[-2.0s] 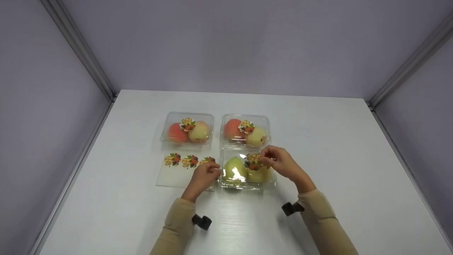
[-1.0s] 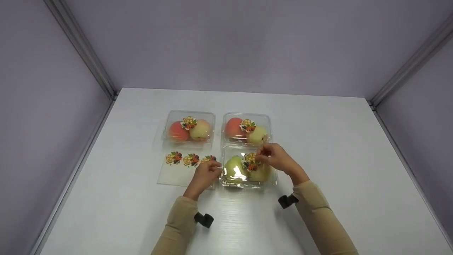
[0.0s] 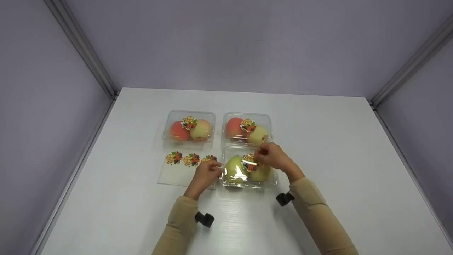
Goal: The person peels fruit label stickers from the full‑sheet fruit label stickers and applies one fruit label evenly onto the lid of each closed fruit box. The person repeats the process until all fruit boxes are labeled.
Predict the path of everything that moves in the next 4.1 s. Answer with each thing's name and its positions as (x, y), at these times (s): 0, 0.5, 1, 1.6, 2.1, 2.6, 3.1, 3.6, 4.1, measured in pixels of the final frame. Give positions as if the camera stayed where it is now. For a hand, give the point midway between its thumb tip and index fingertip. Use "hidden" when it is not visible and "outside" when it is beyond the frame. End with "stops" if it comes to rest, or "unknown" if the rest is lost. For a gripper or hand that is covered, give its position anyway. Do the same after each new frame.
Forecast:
right hand: (256, 157) (256, 156) (256, 156) (258, 154) (256, 155) (250, 162) (247, 165) (248, 165) (240, 168)

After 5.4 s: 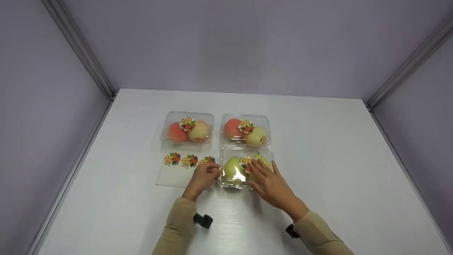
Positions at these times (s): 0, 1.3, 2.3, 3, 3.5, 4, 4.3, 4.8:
clear plastic box of green pears: (246, 169) (247, 168) (247, 168) (250, 168) (257, 169) (265, 170) (272, 169) (282, 169)
colorful fruit label sticker: (247, 164) (248, 165) (248, 164) (252, 165) (259, 166) (267, 165) (273, 165) (283, 164)
left hand: (221, 169) (222, 169) (222, 169) (224, 169) (231, 170) (240, 170) (245, 171) (256, 171)
right hand: (250, 172) (273, 163) (275, 171) (277, 172) (284, 173) (291, 173) (297, 173) (308, 172)

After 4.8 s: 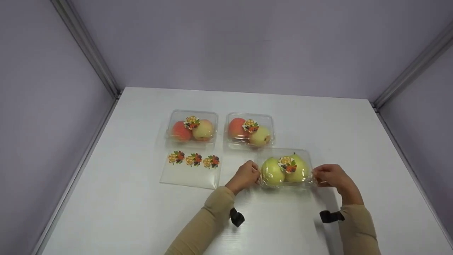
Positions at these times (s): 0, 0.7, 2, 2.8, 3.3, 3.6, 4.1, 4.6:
clear plastic box of green pears: (286, 169) (299, 168) (310, 164) (310, 159) (309, 154) stops
colorful fruit label sticker: (287, 164) (301, 165) (312, 161) (312, 156) (313, 149) stops
left hand: (259, 171) (273, 171) (285, 167) (286, 167) (278, 165) (278, 165) (275, 165) (269, 175)
right hand: (312, 172) (325, 173) (334, 174) (331, 171) (333, 163) stops

